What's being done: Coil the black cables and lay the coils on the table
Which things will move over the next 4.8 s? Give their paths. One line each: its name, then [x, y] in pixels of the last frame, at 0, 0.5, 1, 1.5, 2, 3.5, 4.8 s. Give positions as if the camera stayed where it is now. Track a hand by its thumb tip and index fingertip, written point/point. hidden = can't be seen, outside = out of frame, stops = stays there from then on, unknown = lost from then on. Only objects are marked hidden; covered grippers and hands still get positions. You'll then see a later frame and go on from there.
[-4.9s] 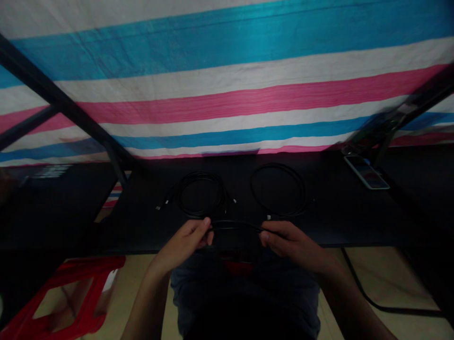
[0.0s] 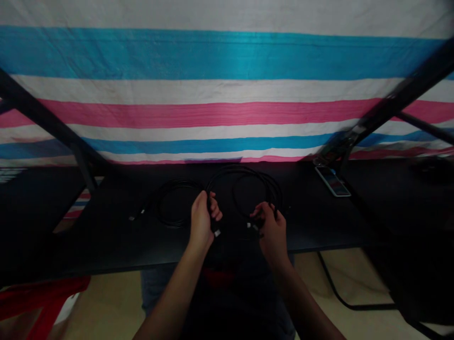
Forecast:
black cable with silver plugs: [243, 196] [261, 194] [259, 194] [256, 195] [258, 193] [255, 196] [255, 196]
black cable with silver plugs: [177, 203] [177, 203] [177, 203] [177, 203] [177, 203] [177, 203] [202, 232]
left hand: [207, 189]/[215, 195] [242, 195]/[242, 189] [255, 198]/[256, 195] [258, 215]/[254, 191] [280, 229]/[270, 210] [196, 219]/[198, 214] [171, 226]/[162, 215]
right hand: [261, 202]/[257, 207] [277, 192]/[278, 185] [264, 191]/[259, 188] [257, 194]/[258, 184] [253, 174]/[251, 165] [288, 209]/[283, 204] [220, 214]/[218, 217]

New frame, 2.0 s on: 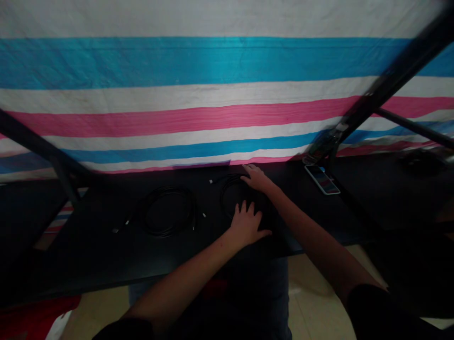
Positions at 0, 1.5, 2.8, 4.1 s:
black cable with silver plugs: [167, 211] [167, 211] [191, 241] [194, 294]
left hand: [270, 233]/[260, 213] [183, 227]/[186, 222] [155, 237]/[146, 227] [169, 306]/[178, 295]
right hand: [242, 177]/[240, 168] [277, 211]/[272, 206] [205, 221]/[204, 225] [209, 278]/[227, 290]

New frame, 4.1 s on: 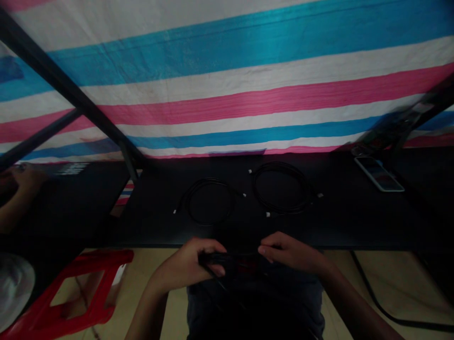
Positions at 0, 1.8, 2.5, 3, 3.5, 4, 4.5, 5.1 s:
black cable with silver plugs: [238, 263] [244, 272] [249, 272] [248, 274] [245, 280] [249, 278] [250, 275] [247, 285]
left hand: [223, 265]/[228, 259] [230, 259]/[229, 271] [232, 260]/[227, 271] [224, 264]/[230, 266] [215, 266]/[211, 278] [222, 272]/[220, 279] [234, 266]/[232, 281] [232, 286]/[236, 296]
right hand: [255, 250]/[271, 264] [262, 273]/[263, 280] [269, 266]/[283, 287] [278, 266]/[287, 280] [283, 281]/[286, 287] [280, 268]/[284, 277] [260, 271]/[276, 292] [261, 289]/[267, 302]

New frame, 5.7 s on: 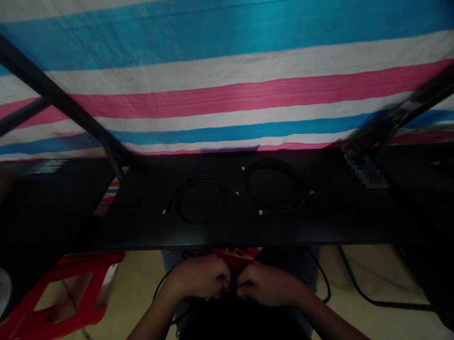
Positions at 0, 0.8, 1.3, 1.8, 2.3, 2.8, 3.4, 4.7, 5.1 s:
black cable with silver plugs: [233, 288] [232, 285] [237, 297] [247, 294] [240, 285] [233, 282] [237, 279] [236, 257] [236, 257]
left hand: [218, 288]/[228, 298] [221, 286]/[229, 296] [215, 298]/[218, 306] [206, 291]/[209, 304] [233, 293]/[233, 303] [220, 281]/[220, 299] [227, 276]/[226, 289] [220, 258]/[220, 272] [220, 266]/[224, 275]
right hand: [245, 294]/[244, 304] [241, 288]/[237, 295] [256, 308]/[265, 320] [295, 301]/[299, 312] [247, 284]/[245, 291] [242, 285]/[243, 292] [247, 284]/[253, 298] [252, 262]/[256, 273] [253, 255]/[258, 263]

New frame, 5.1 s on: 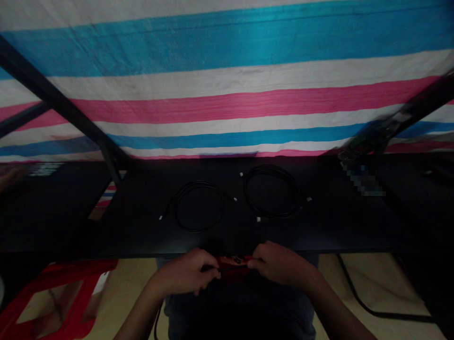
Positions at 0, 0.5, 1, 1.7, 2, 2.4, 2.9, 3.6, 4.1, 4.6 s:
black cable with silver plugs: [233, 267] [230, 271] [229, 265] [229, 262] [228, 258] [230, 271] [228, 285] [236, 272] [230, 271] [234, 270]
left hand: [216, 277]/[221, 287] [208, 279]/[216, 292] [207, 267]/[211, 277] [222, 263]/[208, 278] [213, 258]/[208, 273] [217, 279]/[212, 287] [224, 288]/[221, 294] [228, 283]/[235, 290] [210, 278]/[210, 286] [213, 269]/[213, 286]
right hand: [250, 264]/[256, 274] [248, 272]/[254, 282] [246, 265]/[253, 280] [237, 265]/[243, 281] [243, 260]/[253, 273] [240, 274]/[251, 288] [233, 293]/[246, 294] [240, 279]/[246, 283] [249, 269]/[260, 280] [256, 276]/[268, 288]

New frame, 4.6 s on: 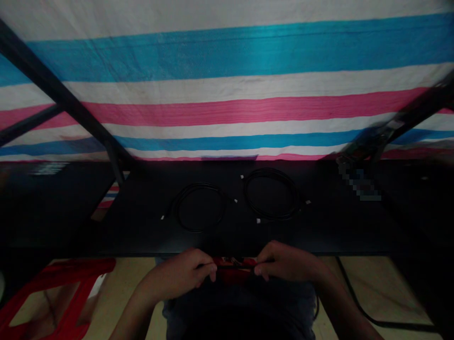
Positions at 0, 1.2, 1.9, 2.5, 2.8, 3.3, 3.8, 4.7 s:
black cable with silver plugs: [235, 268] [242, 281] [250, 281] [242, 242] [229, 238] [215, 238] [232, 158] [199, 224]
left hand: [215, 266]/[214, 284] [216, 273]/[204, 297] [225, 319]/[205, 330] [187, 233]/[171, 253] [161, 209]/[152, 227] [119, 200]/[119, 210] [197, 213]/[191, 234] [107, 193]/[101, 226]
right hand: [256, 275]/[268, 287] [270, 304]/[281, 302] [268, 259]/[280, 267] [288, 245]/[303, 258] [282, 248]/[306, 268] [292, 257]/[313, 274] [269, 225]/[271, 246] [264, 268]/[281, 296]

